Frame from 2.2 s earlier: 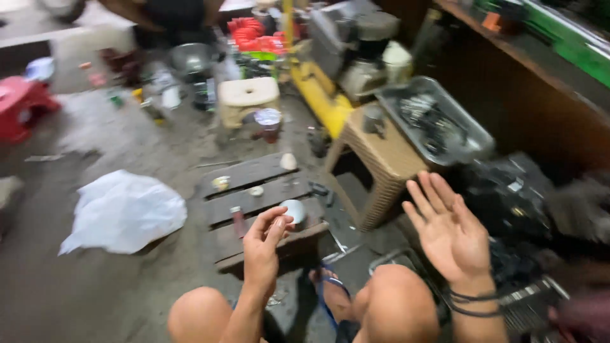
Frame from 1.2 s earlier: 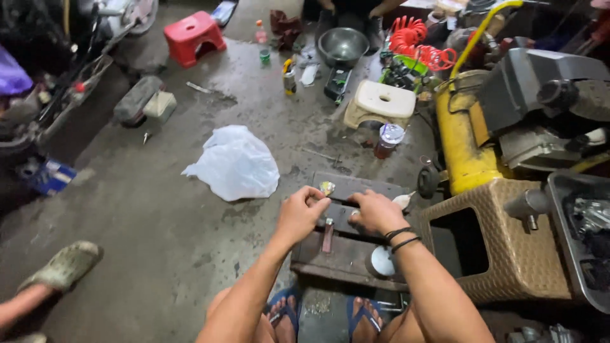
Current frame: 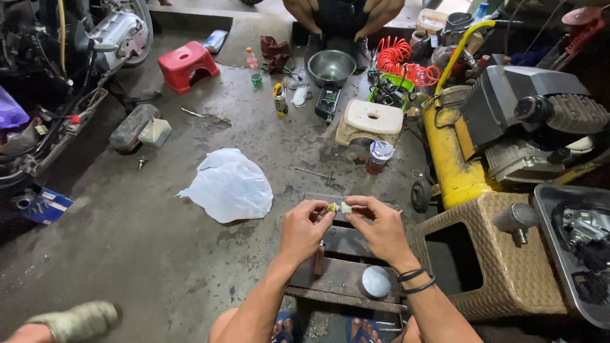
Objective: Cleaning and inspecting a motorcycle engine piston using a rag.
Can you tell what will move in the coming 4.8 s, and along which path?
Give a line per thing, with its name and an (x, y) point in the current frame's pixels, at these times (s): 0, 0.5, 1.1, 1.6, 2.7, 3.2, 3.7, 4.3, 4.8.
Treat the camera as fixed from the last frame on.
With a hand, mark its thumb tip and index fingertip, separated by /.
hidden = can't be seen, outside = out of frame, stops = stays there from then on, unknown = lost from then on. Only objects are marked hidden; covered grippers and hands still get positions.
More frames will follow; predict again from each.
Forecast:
small crumpled yellow tube: (332, 208) (338, 214) (340, 217) (343, 217) (348, 219) (353, 220) (372, 196) (356, 203) (441, 243)
small white cap: (345, 207) (344, 214) (346, 217) hidden hidden hidden hidden hidden (451, 246)
left hand: (333, 215)/(330, 209) (335, 222)/(334, 216) (339, 223)/(337, 217) (341, 223)/(341, 219) (344, 226)/(345, 222) (344, 229)/(349, 217) (326, 212)/(327, 202) (318, 203)/(330, 194) (404, 227)/(410, 219)
right hand: (346, 218)/(347, 202) (347, 215)/(345, 209) (352, 217)/(350, 225) (351, 214)/(352, 227) (352, 210)/(357, 235) (360, 210)/(353, 226) (389, 189)/(378, 207) (373, 206)/(369, 205) (456, 261)/(463, 243)

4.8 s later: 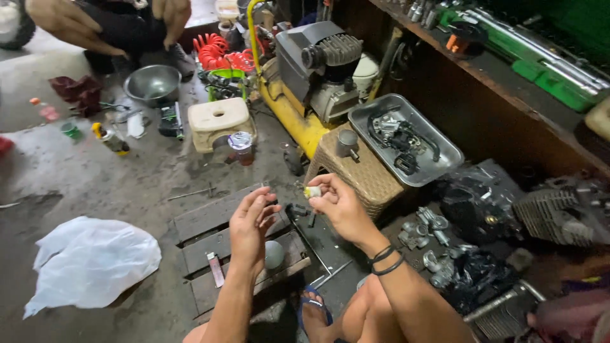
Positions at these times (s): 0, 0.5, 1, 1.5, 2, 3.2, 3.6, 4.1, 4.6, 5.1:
small crumpled yellow tube: (310, 192) (363, 185) (379, 161) stops
small white cap: (316, 191) (371, 185) (375, 157) stops
left hand: (262, 199)/(267, 190) (302, 190)/(301, 184) (319, 185)/(319, 189) (294, 209)/(258, 172) (194, 239)/(182, 224) (171, 248)/(165, 233) (174, 246)/(180, 246) (178, 248)/(168, 235) (180, 249)/(179, 237) (173, 247)/(172, 236)
right hand: (311, 202)/(312, 185) (367, 193)/(370, 179) (398, 174)/(400, 168) (332, 186)/(330, 180) (229, 225)/(225, 215) (207, 225)/(203, 219) (208, 226)/(204, 219) (208, 228)/(205, 221) (210, 228)/(207, 221) (238, 179)/(202, 198)

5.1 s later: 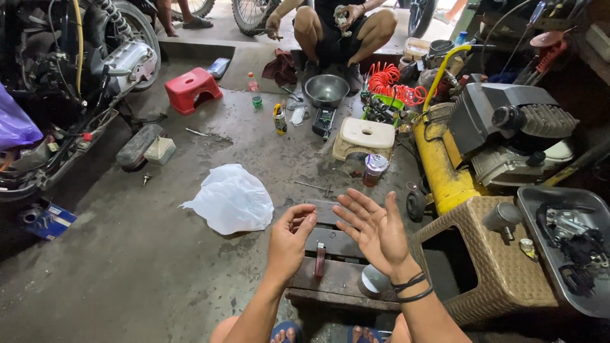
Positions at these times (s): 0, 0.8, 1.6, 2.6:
left hand: (314, 219)/(315, 209) (334, 227)/(335, 214) (289, 217)/(284, 205) (232, 238)/(239, 222)
right hand: (394, 192)/(349, 192) (424, 240)/(424, 223) (371, 205)/(373, 196) (385, 220)/(376, 206)

